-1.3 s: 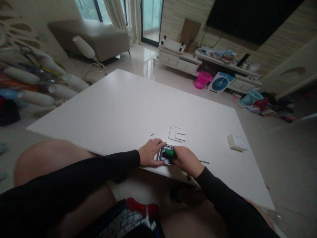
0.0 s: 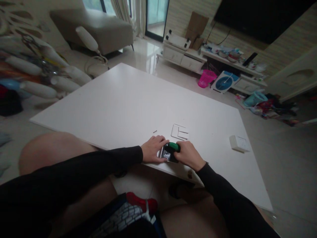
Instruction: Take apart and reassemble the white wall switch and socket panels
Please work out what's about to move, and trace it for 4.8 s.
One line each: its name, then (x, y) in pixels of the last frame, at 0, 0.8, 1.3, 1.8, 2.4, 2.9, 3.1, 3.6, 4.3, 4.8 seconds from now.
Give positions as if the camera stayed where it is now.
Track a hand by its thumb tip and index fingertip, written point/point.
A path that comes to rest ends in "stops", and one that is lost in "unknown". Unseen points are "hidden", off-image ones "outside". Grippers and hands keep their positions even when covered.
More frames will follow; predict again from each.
green-handled screwdriver: (182, 151) (186, 148) (189, 146) (187, 148) (185, 148) (186, 145) (182, 147) (184, 145) (192, 145) (190, 145)
white switch back box: (161, 154) (162, 154) (167, 158) (167, 158) (167, 158) (167, 158) (166, 158) (167, 158) (169, 160) (171, 155)
left hand: (166, 160)/(170, 143) (166, 158)/(169, 141) (155, 132)/(156, 134) (165, 143)/(167, 142) (169, 147)/(168, 144) (165, 162)/(170, 142) (164, 161)/(170, 143) (164, 161)/(170, 144) (163, 163)/(171, 148) (161, 159)/(167, 143)
right hand: (178, 151)/(176, 152) (178, 149)/(179, 150) (182, 146)/(183, 147) (173, 147)/(174, 147) (171, 147)/(174, 150) (175, 146)/(176, 145) (175, 148)/(173, 146) (177, 145)/(177, 146) (185, 144)/(183, 143) (184, 145)/(183, 144)

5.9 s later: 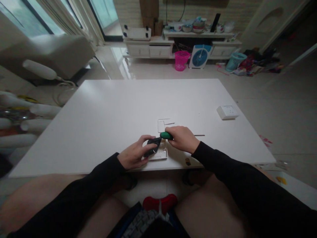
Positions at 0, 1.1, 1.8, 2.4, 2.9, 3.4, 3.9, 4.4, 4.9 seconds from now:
green-handled screwdriver: (177, 136) (178, 134) (178, 133) (182, 126) (180, 125) (180, 123) (183, 122) (181, 125) (180, 122)
dark grey switch module: (152, 146) (150, 140) (156, 148) stops
white switch rocker covers: (169, 123) (169, 123) (169, 123) (169, 123) (168, 125) (169, 127) (170, 127) (168, 129) (165, 130)
left hand: (146, 157)/(157, 146) (148, 149)/(146, 133) (152, 157)/(158, 140) (152, 161)/(155, 136) stops
right hand: (169, 138)/(168, 138) (171, 137)/(170, 136) (172, 135)/(170, 134) (173, 127)/(172, 125) (170, 129)/(172, 121) (172, 127)/(174, 122) (173, 127)/(175, 125) (171, 131)/(177, 130) (168, 130)/(171, 127)

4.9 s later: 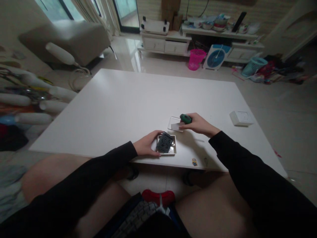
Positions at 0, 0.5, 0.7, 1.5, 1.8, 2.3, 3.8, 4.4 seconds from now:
green-handled screwdriver: (192, 122) (185, 140) (183, 142) (194, 126) (191, 129) (190, 129) (201, 119) (185, 133)
white switch rocker covers: (176, 127) (173, 146) stops
white switch cover frame: (175, 124) (175, 124) (175, 124) (175, 124) (175, 124) (176, 124) (180, 119) (163, 136)
right hand: (180, 128)/(182, 126) (178, 145)/(176, 145) (176, 147)/(174, 146) (187, 128)/(186, 128) (179, 133)/(181, 130) (181, 131)/(183, 132) (189, 113)/(195, 113) (173, 130)/(176, 129)

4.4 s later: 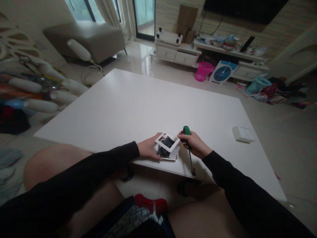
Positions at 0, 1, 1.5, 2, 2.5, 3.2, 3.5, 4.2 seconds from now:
left hand: (162, 162)/(168, 136) (162, 161)/(167, 139) (162, 161)/(167, 138) (162, 162)/(168, 140) (162, 160)/(168, 136) (161, 157)/(165, 143) (161, 153)/(164, 144) (161, 155)/(166, 142)
right hand: (177, 136)/(179, 136) (176, 139)/(178, 140) (181, 137)/(181, 138) (181, 136)/(182, 137) (184, 136)/(185, 138) (179, 142)/(183, 145) (176, 142)/(180, 144) (177, 143)/(180, 143)

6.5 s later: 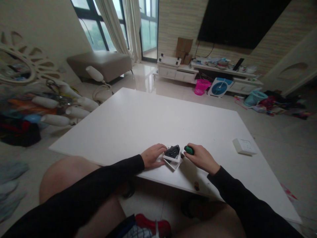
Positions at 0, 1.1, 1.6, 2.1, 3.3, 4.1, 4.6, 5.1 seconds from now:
green-handled screwdriver: (196, 155) (199, 154) (198, 153) (201, 150) (222, 151) (182, 167) stops
dark grey switch module: (172, 153) (170, 148) (127, 117) hidden (114, 113) stops
white switch back box: (173, 163) (173, 157) (132, 121) hidden (117, 118) stops
white switch cover frame: (172, 155) (171, 150) (131, 118) hidden (118, 114) stops
white wall socket with box: (245, 147) (245, 147) (245, 147) (245, 147) (210, 145) (165, 161) stops
white socket cover frame: (247, 146) (247, 146) (247, 146) (247, 146) (212, 144) (166, 161) stops
left hand: (165, 162)/(168, 154) (165, 161)/(176, 139) (132, 127)/(126, 112) unknown
right hand: (185, 152)/(188, 155) (187, 152)/(190, 154) (188, 151)/(190, 154) (193, 149)/(194, 150) (209, 153)/(212, 144) (168, 173)/(170, 157) stops

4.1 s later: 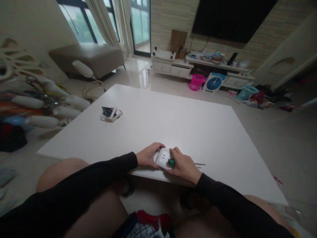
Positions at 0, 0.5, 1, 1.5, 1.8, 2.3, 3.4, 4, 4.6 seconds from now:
green-handled screwdriver: (181, 163) (182, 161) (182, 161) (197, 147) (196, 149) (196, 149) (191, 140) (187, 142) (187, 141)
white socket cover frame: (165, 158) (165, 156) (165, 156) (181, 142) (181, 143) (181, 146) (184, 149) stops
left hand: (160, 168)/(165, 148) (158, 166)/(164, 147) (159, 166)/(165, 145) (161, 163)/(165, 138) (165, 167)/(167, 147) (162, 162)/(167, 145) (162, 163)/(169, 146) stops
right hand: (167, 169)/(169, 154) (167, 169)/(171, 155) (168, 168)/(171, 155) (182, 147)/(186, 136) (183, 149)/(186, 139) (183, 148)/(186, 139) (190, 141)/(195, 134) (185, 145)/(191, 134) (181, 145)/(191, 131)

